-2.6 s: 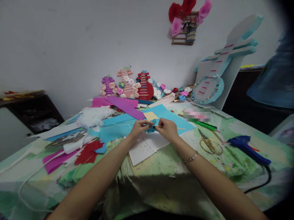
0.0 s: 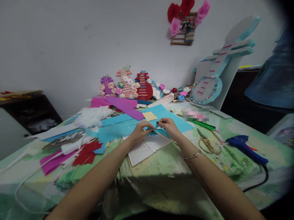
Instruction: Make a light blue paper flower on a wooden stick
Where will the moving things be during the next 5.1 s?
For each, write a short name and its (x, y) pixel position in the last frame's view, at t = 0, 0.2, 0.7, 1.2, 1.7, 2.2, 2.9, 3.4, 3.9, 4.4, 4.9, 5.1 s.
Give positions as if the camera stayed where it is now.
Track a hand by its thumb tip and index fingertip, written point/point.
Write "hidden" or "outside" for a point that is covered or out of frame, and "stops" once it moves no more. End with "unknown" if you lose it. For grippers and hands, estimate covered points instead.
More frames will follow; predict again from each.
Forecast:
thin wooden stick: (164, 137) (164, 138) (163, 129) (167, 128) (163, 124) stops
left hand: (155, 130)/(155, 130) (156, 131)/(156, 131) (151, 126)/(151, 126) (149, 127)/(151, 127) (151, 128)/(153, 128) (150, 130)/(151, 127) (148, 123)/(150, 126) (149, 123)/(150, 126) (150, 129)/(152, 127) stops

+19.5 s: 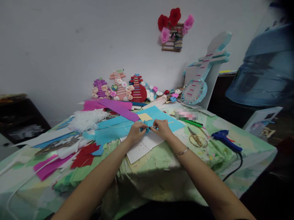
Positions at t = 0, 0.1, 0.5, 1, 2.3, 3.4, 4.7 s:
right hand: (151, 127)/(154, 127) (151, 127)/(154, 127) (151, 127)/(154, 127) (151, 127)/(154, 127) (155, 123)/(156, 123) (152, 127)/(151, 128) (150, 128)/(149, 124)

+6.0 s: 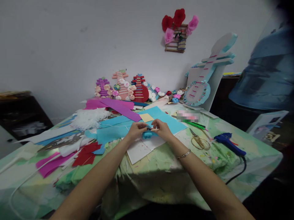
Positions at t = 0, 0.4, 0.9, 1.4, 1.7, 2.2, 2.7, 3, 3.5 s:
thin wooden stick: (157, 130) (160, 128) (163, 125) stops
right hand: (151, 129)/(152, 126) (150, 129)/(154, 125) (152, 125)/(157, 127) (152, 124)/(158, 128) stops

